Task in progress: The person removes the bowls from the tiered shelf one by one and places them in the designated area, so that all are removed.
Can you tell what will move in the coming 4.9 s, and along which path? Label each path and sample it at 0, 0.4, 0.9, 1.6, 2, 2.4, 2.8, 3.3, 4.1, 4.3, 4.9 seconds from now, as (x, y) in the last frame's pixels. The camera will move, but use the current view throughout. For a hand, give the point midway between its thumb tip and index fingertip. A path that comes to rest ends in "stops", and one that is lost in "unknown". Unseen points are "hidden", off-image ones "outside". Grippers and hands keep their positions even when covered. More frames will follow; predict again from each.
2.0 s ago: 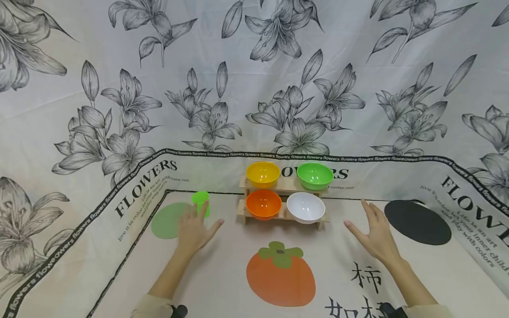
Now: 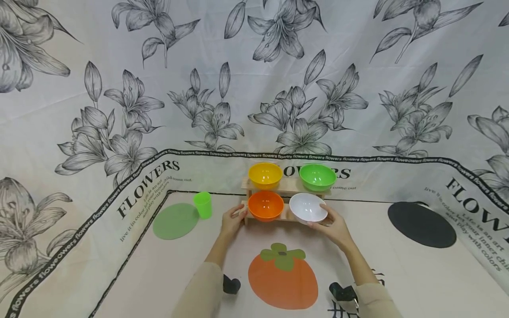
white bowl: (309, 208) (312, 211) (309, 225) (292, 236) (279, 239) (268, 244) (261, 246) (257, 249) stops
right hand: (323, 213) (327, 216) (324, 229) (308, 239) (295, 241) (284, 246) (277, 247) (273, 250) (275, 246) (280, 238) (291, 209)

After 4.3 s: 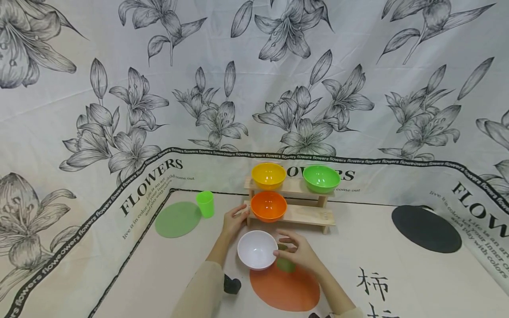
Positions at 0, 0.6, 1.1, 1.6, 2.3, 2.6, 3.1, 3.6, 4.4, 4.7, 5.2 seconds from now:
orange bowl: (269, 206) (269, 206) (269, 206) (269, 207) (271, 206) (274, 208) (282, 215) (288, 224) (294, 238) (298, 242) (299, 249)
right hand: (283, 239) (295, 210) (291, 207) (285, 209) (287, 209) (289, 210) (298, 217) (304, 226) (311, 240) (314, 244) (316, 250)

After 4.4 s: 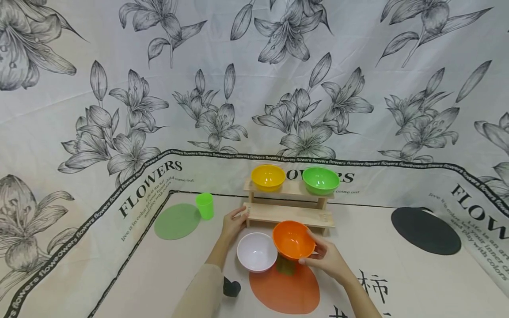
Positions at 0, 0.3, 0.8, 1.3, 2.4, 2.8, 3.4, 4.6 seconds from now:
orange bowl: (293, 240) (297, 244) (299, 251) (299, 253) stops
right hand: (310, 242) (313, 246) (315, 252) (315, 255) (325, 240) (343, 210) (346, 189) (338, 184)

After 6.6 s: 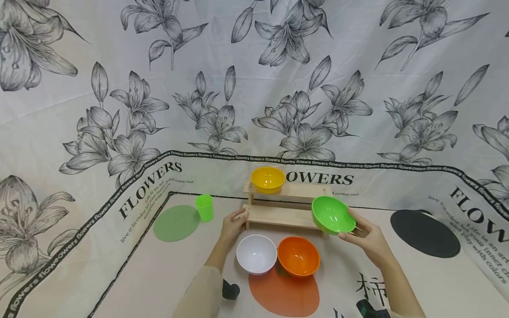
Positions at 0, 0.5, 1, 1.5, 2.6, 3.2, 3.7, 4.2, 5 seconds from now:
green bowl: (333, 216) (340, 231) (344, 244) (344, 253) (344, 265) (339, 264) stops
right hand: (351, 220) (356, 235) (360, 246) (361, 255) (359, 262) (364, 237) (340, 206) (318, 188) (298, 181)

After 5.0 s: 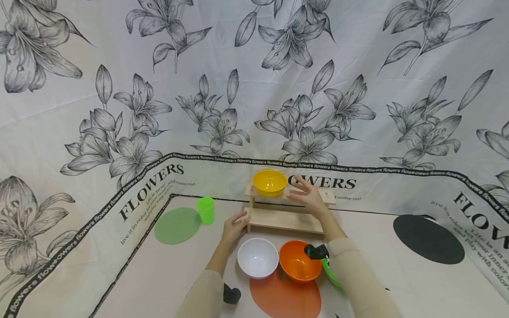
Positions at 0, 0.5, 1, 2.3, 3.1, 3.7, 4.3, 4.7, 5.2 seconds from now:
yellow bowl: (270, 183) (271, 183) (271, 184) (296, 197) (314, 212) (338, 226) (368, 237) (379, 245) (386, 252)
right hand: (300, 184) (289, 183) (287, 185) (312, 199) (332, 215) (356, 230) (385, 242) (397, 250) (405, 256)

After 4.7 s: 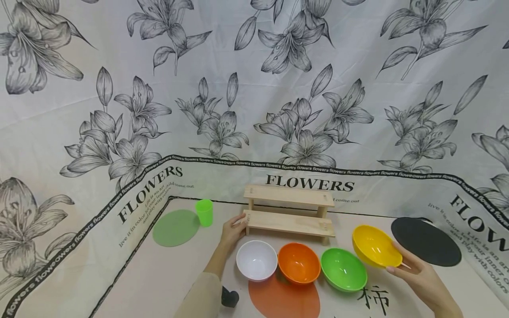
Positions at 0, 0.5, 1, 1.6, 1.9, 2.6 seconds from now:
yellow bowl: (377, 247) (384, 254) (384, 259) (384, 263) (384, 263) hidden
right hand: (395, 252) (402, 258) (402, 263) stops

